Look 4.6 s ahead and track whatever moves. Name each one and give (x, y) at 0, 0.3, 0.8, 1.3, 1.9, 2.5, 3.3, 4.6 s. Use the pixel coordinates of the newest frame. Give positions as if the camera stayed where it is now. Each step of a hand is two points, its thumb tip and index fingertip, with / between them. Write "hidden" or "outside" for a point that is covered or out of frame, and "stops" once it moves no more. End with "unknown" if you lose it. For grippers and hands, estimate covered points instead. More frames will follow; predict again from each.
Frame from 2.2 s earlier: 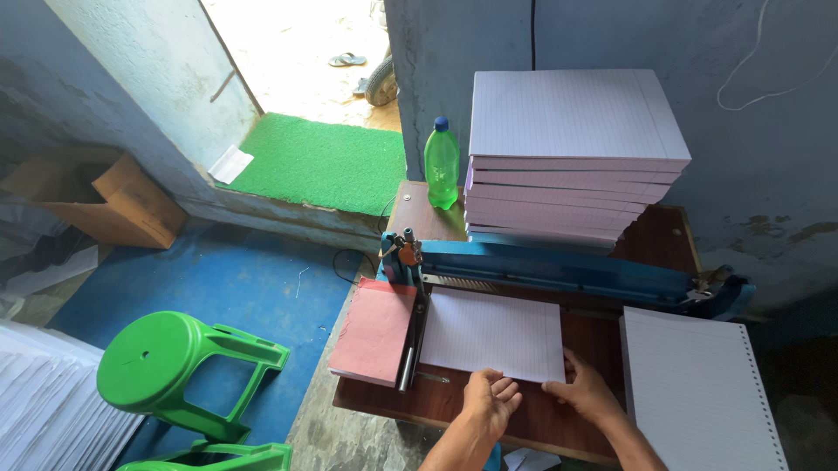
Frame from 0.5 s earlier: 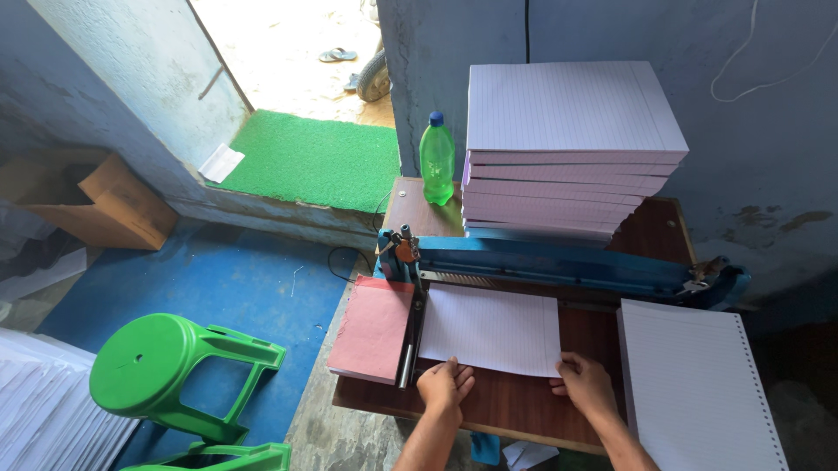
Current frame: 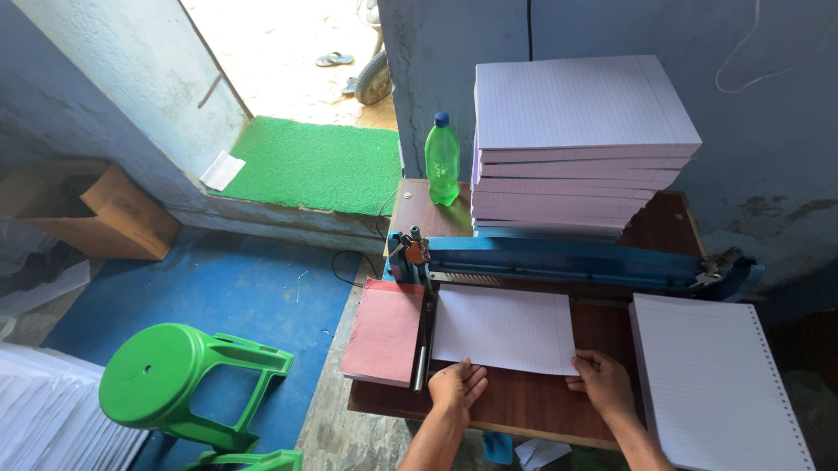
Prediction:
bunch of white lined sheets: (504, 328) (506, 328) (508, 329) (508, 331) (508, 330) (505, 331) (501, 345) (511, 337)
left hand: (465, 358)/(471, 361) (466, 359)/(472, 363) (468, 360)/(475, 363) (469, 362)/(476, 366) (469, 361)/(476, 366) (466, 362)/(474, 367) (458, 384)/(467, 389) (500, 358)/(507, 351)
right hand: (576, 358)/(573, 354) (578, 359)/(576, 353) (580, 360)/(578, 355) (581, 362)/(578, 358) (581, 363)/(578, 358) (578, 362)/(576, 357) (576, 381)/(572, 387) (601, 348)/(584, 362)

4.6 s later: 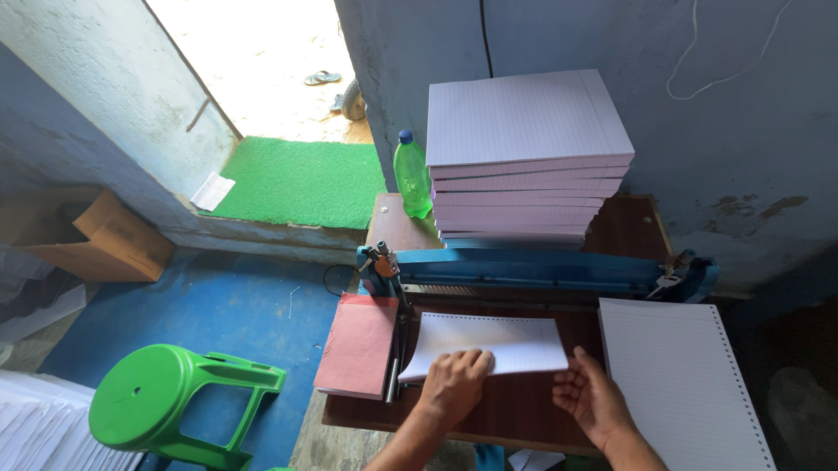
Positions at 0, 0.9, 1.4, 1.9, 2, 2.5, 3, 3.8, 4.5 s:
bunch of white lined sheets: (487, 345) (575, 351) (651, 386) (666, 388) (666, 387) (662, 389) (668, 388) (679, 378) (679, 378)
left hand: (477, 367)/(484, 360) (535, 339)/(539, 341) (612, 379)/(599, 380) (626, 381)/(606, 376) (626, 381)/(607, 375) (624, 382)/(592, 376) (637, 363)/(620, 375) (541, 298)/(545, 302) (409, 164)/(414, 171)
right hand: (578, 353)/(563, 367) (622, 356)/(619, 351) (699, 390)/(703, 392) (707, 394)/(718, 381) (708, 396)/(722, 382) (706, 392)/(725, 392) (724, 354)/(716, 359) (709, 258)/(743, 243) (571, 183)/(578, 142)

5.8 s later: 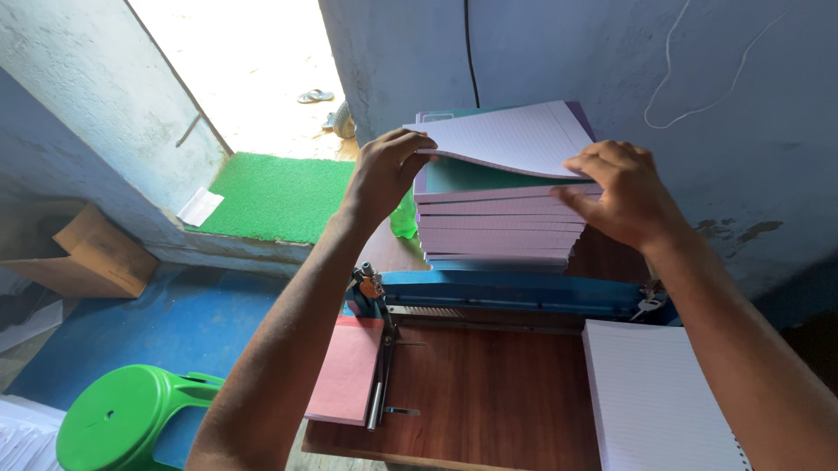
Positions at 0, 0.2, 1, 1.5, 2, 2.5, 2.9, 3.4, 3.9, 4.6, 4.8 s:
bunch of lined sheets with teal and purple cover: (500, 140) (504, 145) (500, 201) (491, 338) (492, 358) (492, 353) (491, 350) (490, 348) (486, 346) stops
left hand: (432, 156)/(435, 147) (416, 150)/(420, 139) (389, 165)/(386, 159) (420, 330)/(421, 320) (422, 351)/(420, 335) (418, 354)/(425, 342) (419, 341)/(426, 337) (418, 344)/(424, 339) (416, 336)/(424, 331) stops
right hand: (554, 199)/(568, 168) (576, 178)/(581, 159) (615, 185)/(616, 169) (565, 334)/(560, 319) (562, 359)/(560, 332) (562, 349)/(556, 334) (556, 345)/(554, 335) (560, 347)/(559, 338) (565, 339)/(559, 333) (551, 339)/(548, 330) (554, 340)/(551, 328)

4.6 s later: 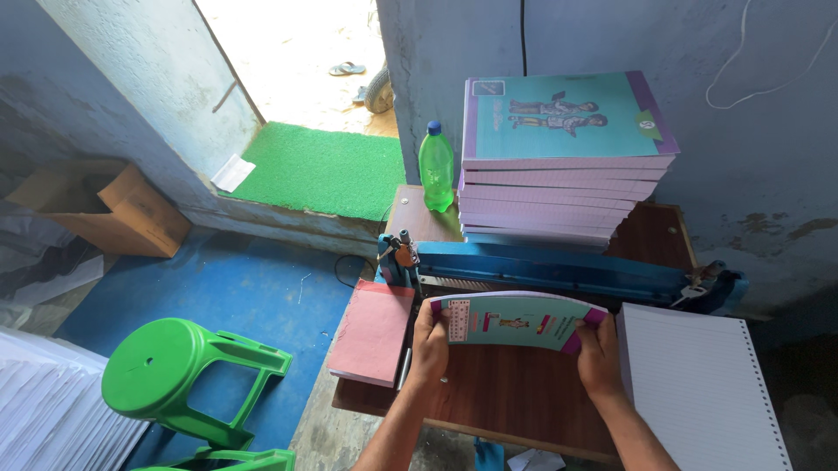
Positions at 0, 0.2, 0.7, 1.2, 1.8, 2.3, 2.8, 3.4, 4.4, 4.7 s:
bunch of lined sheets with teal and purple cover: (513, 321) (516, 319) (518, 321) (522, 327) (518, 352) (518, 347) (511, 342) (498, 338) (492, 335) (491, 335)
left hand: (445, 312)/(452, 307) (446, 310)/(453, 304) (447, 309)/(453, 306) (442, 329)/(453, 314) (437, 381)/(463, 355) (447, 374)/(461, 355) (444, 357)/(455, 334) (454, 368)/(456, 361) stops
right hand: (581, 322)/(578, 313) (584, 323)/(581, 311) (593, 324)/(589, 322) (607, 329)/(597, 327) (588, 392)/(601, 377) (588, 385)/(594, 371) (580, 376)/(584, 369) (564, 367)/(568, 352) (539, 383)/(561, 354) (538, 380)/(560, 354)

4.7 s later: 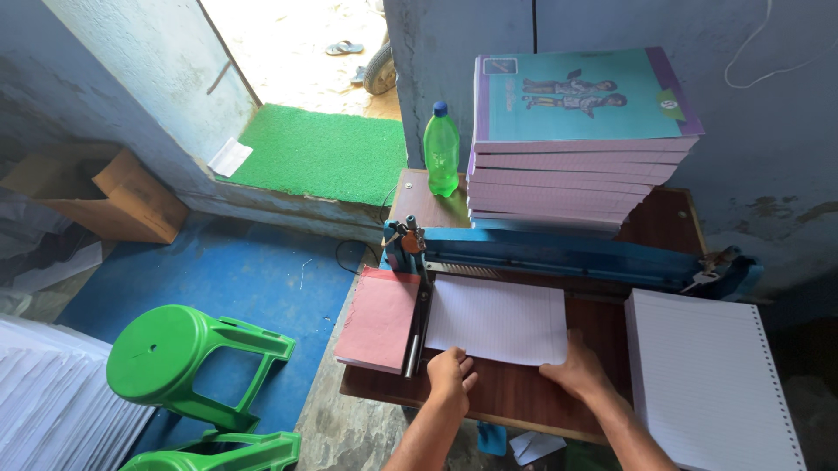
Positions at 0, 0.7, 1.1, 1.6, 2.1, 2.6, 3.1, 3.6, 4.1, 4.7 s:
bunch of lined sheets with teal and purple cover: (496, 321) (501, 320) (500, 320) (501, 319) (501, 318) (499, 320) (497, 319) (499, 327) (499, 332) (521, 313)
left hand: (459, 350)/(462, 348) (472, 344)/(469, 347) (473, 342)/(467, 346) (473, 341)/(465, 345) (472, 341)/(466, 345) (469, 344)/(465, 348) (459, 347)/(459, 348) (470, 373)/(463, 358) (498, 384)/(509, 356) (502, 316)/(514, 305)
right hand: (543, 364)/(565, 338) (544, 357)/(556, 355) (544, 354)/(574, 344) (542, 350)/(571, 342) (545, 351)/(566, 342) (545, 360)/(569, 340) (555, 341)/(562, 341) (559, 360)/(560, 361) (562, 369)/(563, 368) (577, 331)/(575, 317)

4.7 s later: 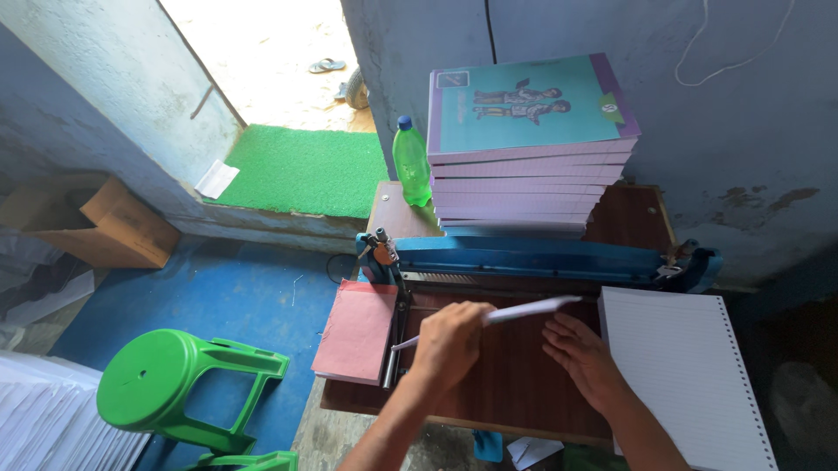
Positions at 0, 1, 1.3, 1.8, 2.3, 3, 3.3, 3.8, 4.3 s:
bunch of lined sheets with teal and purple cover: (491, 317) (601, 350) (644, 378) (669, 384) (670, 383) (668, 380) (669, 380) (682, 365) (682, 365)
left hand: (478, 321)/(489, 310) (551, 326)/(559, 324) (596, 349)/(597, 350) (624, 357)/(612, 351) (616, 360)/(614, 347) (641, 365)/(620, 355) (624, 359)/(592, 347) (544, 252)/(545, 243) (501, 151)/(506, 133)
right hand: (556, 331)/(555, 317) (653, 376)/(653, 370) (699, 403)/(698, 401) (721, 413)/(733, 399) (722, 413)/(735, 395) (720, 371)/(716, 394) (714, 378)/(735, 371) (684, 234)/(701, 213) (565, 156)/(562, 133)

